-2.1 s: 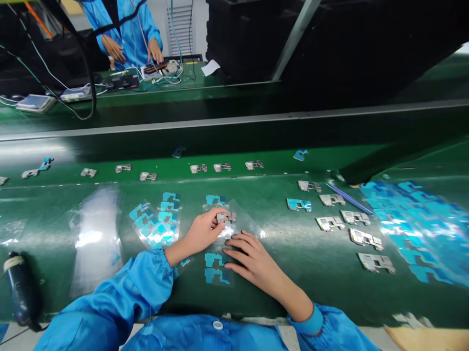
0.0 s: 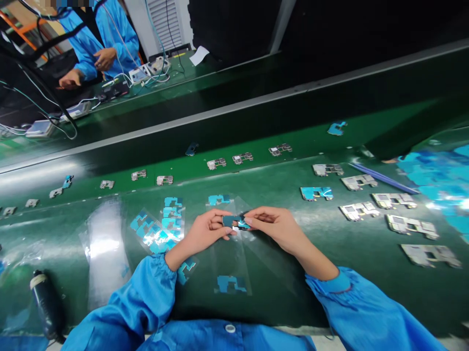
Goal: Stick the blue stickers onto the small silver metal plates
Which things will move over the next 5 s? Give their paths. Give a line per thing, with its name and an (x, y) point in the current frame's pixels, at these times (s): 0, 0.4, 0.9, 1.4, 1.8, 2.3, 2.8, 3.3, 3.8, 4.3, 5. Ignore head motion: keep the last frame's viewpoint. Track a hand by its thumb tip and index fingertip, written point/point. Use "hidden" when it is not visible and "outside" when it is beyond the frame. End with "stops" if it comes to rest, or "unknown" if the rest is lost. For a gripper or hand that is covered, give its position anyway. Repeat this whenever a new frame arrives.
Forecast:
small silver metal plate: (236, 222) (237, 223) (235, 221) (235, 222) (236, 221) (232, 220) (228, 224) (288, 179) stops
blue sticker: (234, 221) (237, 222) (235, 222) (235, 221) (237, 221) (230, 221) (230, 225) (288, 179) stops
small silver metal plate: (280, 149) (280, 149) (280, 149) (280, 149) (280, 149) (280, 149) (280, 149) (280, 149) (297, 143) (219, 226) (221, 225)
blue sticker: (230, 284) (230, 284) (230, 284) (230, 284) (230, 284) (230, 284) (230, 284) (230, 284) (230, 284) (230, 284) (230, 298)
left hand: (236, 230)/(231, 216) (237, 234)/(231, 216) (236, 234)/(230, 215) (237, 233)/(228, 217) (237, 231)/(226, 216) (237, 232)/(226, 216) (226, 218)/(222, 219) (225, 219)/(226, 219) (213, 214)/(211, 207) (224, 219)/(220, 213) (225, 227)/(226, 215)
right hand: (245, 221)/(244, 220) (248, 219)/(245, 219) (246, 220)/(244, 219) (245, 219)/(243, 219) (244, 220)/(243, 218) (238, 216)/(238, 212) (233, 227)/(231, 211) (299, 160)/(304, 152) (283, 152)/(308, 135) (240, 281)/(234, 255) (262, 289)/(238, 285)

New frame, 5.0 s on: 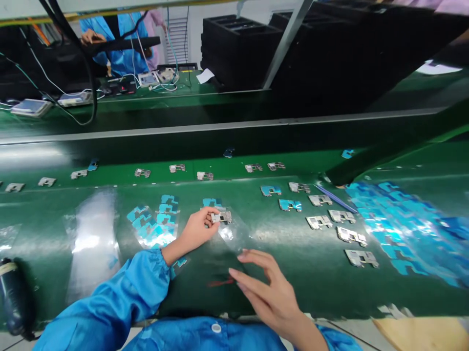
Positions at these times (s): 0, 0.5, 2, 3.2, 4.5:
small silver metal plate: (221, 216) (226, 218) (231, 219) (233, 220) (286, 169)
blue sticker: (222, 281) (233, 217) (229, 220) (229, 220) (286, 169)
small silver metal plate: (276, 166) (276, 166) (276, 166) (276, 166) (306, 221)
small silver metal plate: (205, 175) (205, 175) (205, 175) (205, 175) (240, 169)
left hand: (218, 224)/(219, 215) (227, 229)/(221, 215) (228, 231)/(222, 217) (228, 230)/(219, 219) (236, 172)/(236, 169)
right hand: (248, 274)/(231, 267) (243, 216)/(245, 217) (237, 221)/(238, 222) (230, 223)/(229, 218) (293, 223)/(295, 214)

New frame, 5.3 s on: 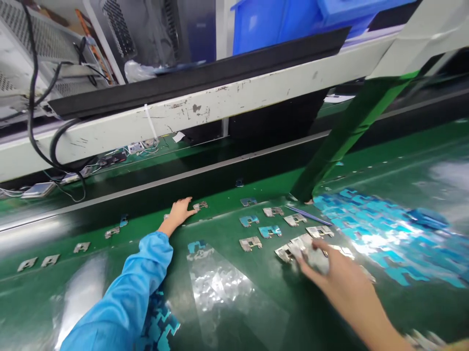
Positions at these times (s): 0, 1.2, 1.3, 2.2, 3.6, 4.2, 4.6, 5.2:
metal plate with blue sticker: (270, 231) (270, 231) (270, 231) (270, 231) (256, 221) (208, 209) stops
small silver metal plate: (317, 258) (312, 277) stops
small silver metal plate: (200, 206) (189, 247) (190, 247) (184, 240) (192, 249) (194, 249) (201, 263) (204, 264)
blue sticker: (196, 247) hidden hidden hidden (241, 230) (219, 226) (204, 259) (206, 261)
clear plastic backing sheet: (213, 297) (194, 296) (194, 300) (196, 291) (178, 289) stops
left hand: (198, 209)/(195, 198) (198, 259)/(193, 246) (196, 257)/(194, 248) (192, 253)/(191, 244) (194, 253)/(192, 247) (198, 256)/(192, 248) (205, 270)/(203, 252) (208, 273)/(207, 254)
right hand: (297, 248)/(306, 234) (202, 255)/(200, 243) (201, 257)/(200, 244) (211, 247)/(211, 247) (253, 228)/(251, 230) (227, 225)/(229, 228) (213, 254)/(217, 253) (213, 256)/(217, 257)

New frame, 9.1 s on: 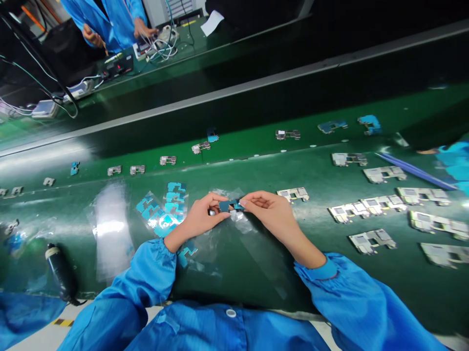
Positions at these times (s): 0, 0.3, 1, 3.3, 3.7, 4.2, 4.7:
small silver metal plate: (229, 206) (228, 204) (258, 140) hidden hidden hidden hidden
blue sticker: (231, 205) (229, 204) (258, 140) hidden hidden hidden hidden
clear plastic backing sheet: (209, 244) (209, 244) (208, 240) hidden hidden hidden (132, 241)
right hand: (240, 201)/(243, 203) (239, 201)/(245, 200) (271, 133)/(279, 133) unknown

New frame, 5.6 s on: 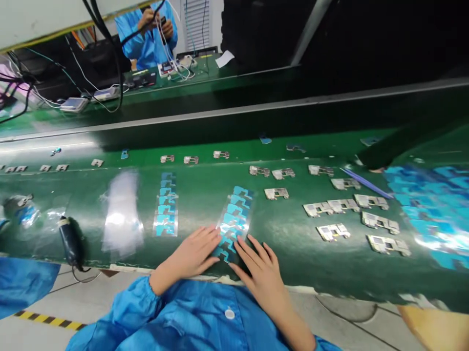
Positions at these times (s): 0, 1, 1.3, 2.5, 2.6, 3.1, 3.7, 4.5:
clear sheet of blue stickers: (234, 222) (226, 215) stops
small silver metal plate: (221, 154) (221, 154) (223, 154) (237, 245) (237, 245) (231, 246) (226, 243) (224, 242)
blue sticker: (222, 254) (291, 243) (269, 237) (238, 228) stops
left hand: (215, 260)/(221, 236) (225, 172)/(224, 170) (229, 157)/(226, 151) (235, 237)/(232, 223) stops
right hand: (235, 263)/(233, 241) (300, 253)/(298, 251) (279, 251)/(283, 247) (248, 228)/(249, 231) (248, 228)/(249, 231) stops

